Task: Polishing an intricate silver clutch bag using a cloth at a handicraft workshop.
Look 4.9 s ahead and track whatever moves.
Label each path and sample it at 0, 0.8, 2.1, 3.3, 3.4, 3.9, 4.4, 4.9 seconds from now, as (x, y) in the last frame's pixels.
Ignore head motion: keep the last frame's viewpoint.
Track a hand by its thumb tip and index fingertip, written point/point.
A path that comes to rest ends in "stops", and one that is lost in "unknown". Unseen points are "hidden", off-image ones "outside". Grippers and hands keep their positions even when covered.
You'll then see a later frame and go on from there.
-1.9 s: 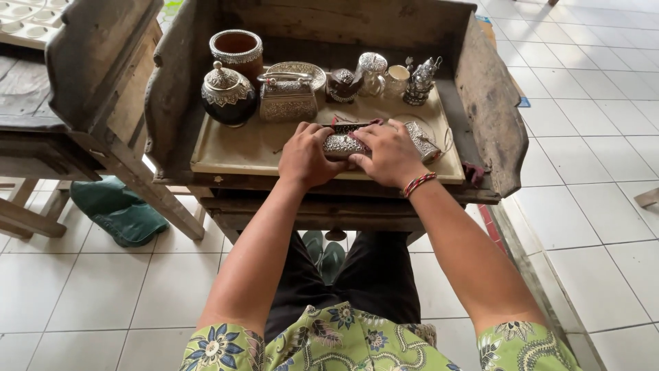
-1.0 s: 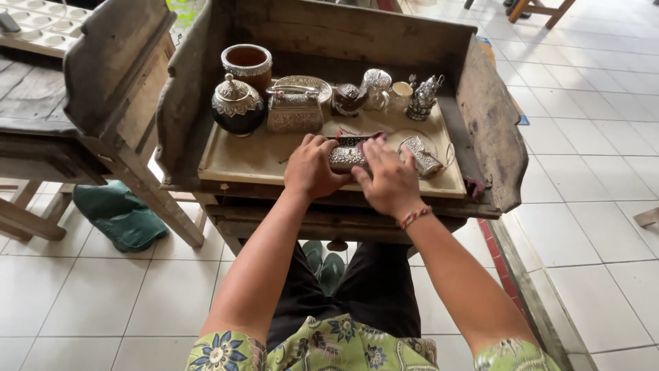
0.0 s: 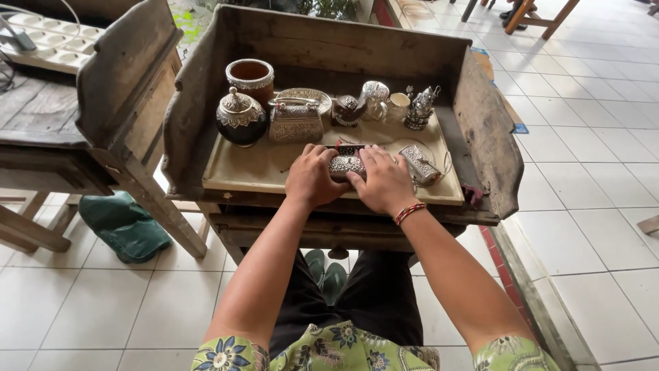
right hand: (348, 175)/(360, 151) (352, 175)/(365, 153) (357, 202)/(358, 162) (352, 207)/(358, 163) (360, 195)/(370, 151) (349, 205)/(357, 168) (359, 182)/(377, 153) (347, 201)/(355, 164)

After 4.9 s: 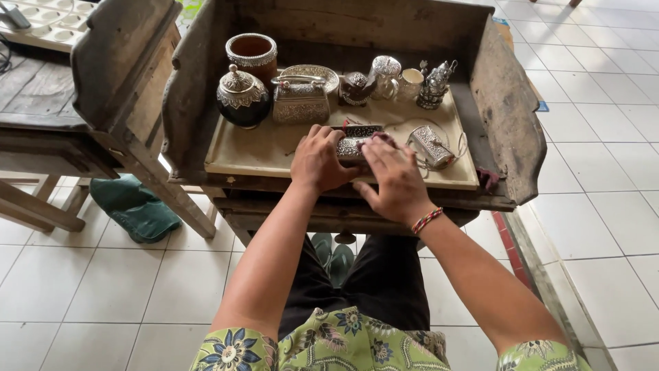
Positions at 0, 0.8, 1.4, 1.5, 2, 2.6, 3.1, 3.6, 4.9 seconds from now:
maroon polishing cloth: (380, 138) (369, 148) (364, 147) (378, 141) (360, 145) (367, 139) (368, 137) (380, 137) (371, 132)
right hand: (353, 186)/(363, 147) (361, 169)/(373, 138) (352, 179)/(371, 140) (365, 163)/(386, 134) (343, 187)/(361, 146) (348, 173)/(368, 137) (357, 170)/(375, 137) (372, 169)/(380, 134) (371, 167)/(376, 135)

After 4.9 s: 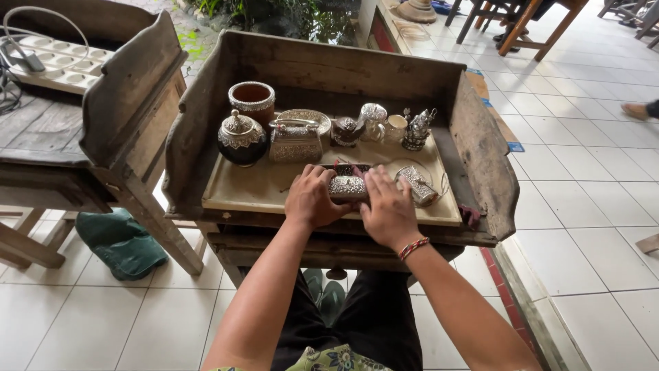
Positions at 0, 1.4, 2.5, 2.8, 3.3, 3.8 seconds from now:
right hand: (359, 206)/(364, 175) (348, 208)/(356, 179) (345, 217)/(352, 187) (343, 213)/(354, 184) (358, 203)/(368, 176) (344, 223)/(346, 185)

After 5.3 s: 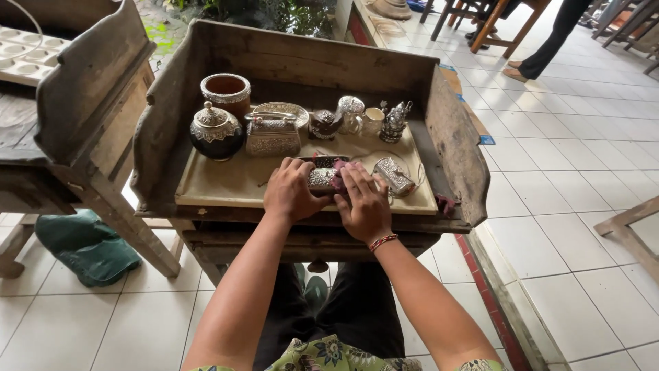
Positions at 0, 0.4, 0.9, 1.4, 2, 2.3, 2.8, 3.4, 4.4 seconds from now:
maroon polishing cloth: (340, 175) (344, 173) (345, 172) (331, 169) (340, 184) (337, 171) hidden hidden (305, 183)
left hand: (329, 201)/(312, 169) (331, 202)/(313, 169) (330, 201)/(312, 170) (333, 201)/(312, 169) (330, 202)/(318, 167) (351, 225)/(355, 184) (335, 202)/(325, 170) (317, 201)/(317, 169) (309, 181)/(308, 175)
right hand: (333, 196)/(340, 170) (336, 193)/(343, 173) (344, 178)/(349, 166) (336, 189)/(331, 181) (353, 175)/(350, 175) (356, 174)/(347, 170) (343, 178)/(343, 168) (337, 202)/(338, 170) (335, 202)/(338, 170)

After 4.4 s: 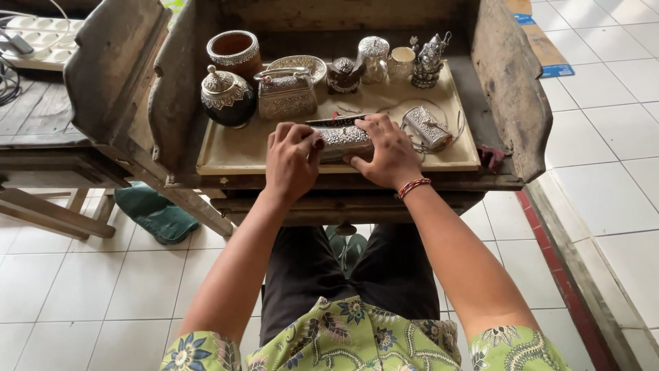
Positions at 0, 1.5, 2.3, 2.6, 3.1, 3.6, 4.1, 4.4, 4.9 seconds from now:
maroon polishing cloth: (318, 144) (312, 122) (320, 140) (310, 124) (317, 125) (324, 126) (331, 128) (329, 126) (326, 124)
left hand: (322, 142)/(322, 135) (307, 127)/(314, 121) (321, 144)/(318, 143) (311, 130)/(307, 125) (342, 154)/(350, 143) (321, 130)/(323, 129) (341, 160)/(334, 133) (344, 156)/(346, 129) (329, 164)/(330, 128)

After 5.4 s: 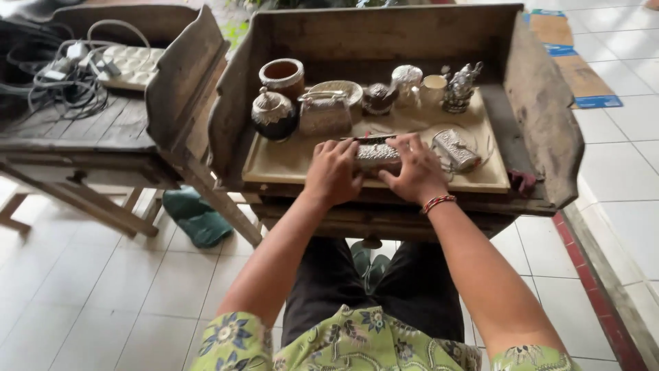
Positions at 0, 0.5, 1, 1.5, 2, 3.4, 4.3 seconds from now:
left hand: (362, 178)/(358, 146) (371, 179)/(369, 144) (374, 180)/(372, 145) (365, 179)/(364, 146) (359, 178)/(354, 148) (371, 180)/(362, 144) (373, 181)/(368, 149)
right hand: (380, 175)/(389, 143) (374, 173)/(386, 144) (379, 159)/(391, 131) (378, 160)/(388, 137) (376, 159)/(390, 135) (384, 144)/(389, 133) (384, 146)/(392, 141)

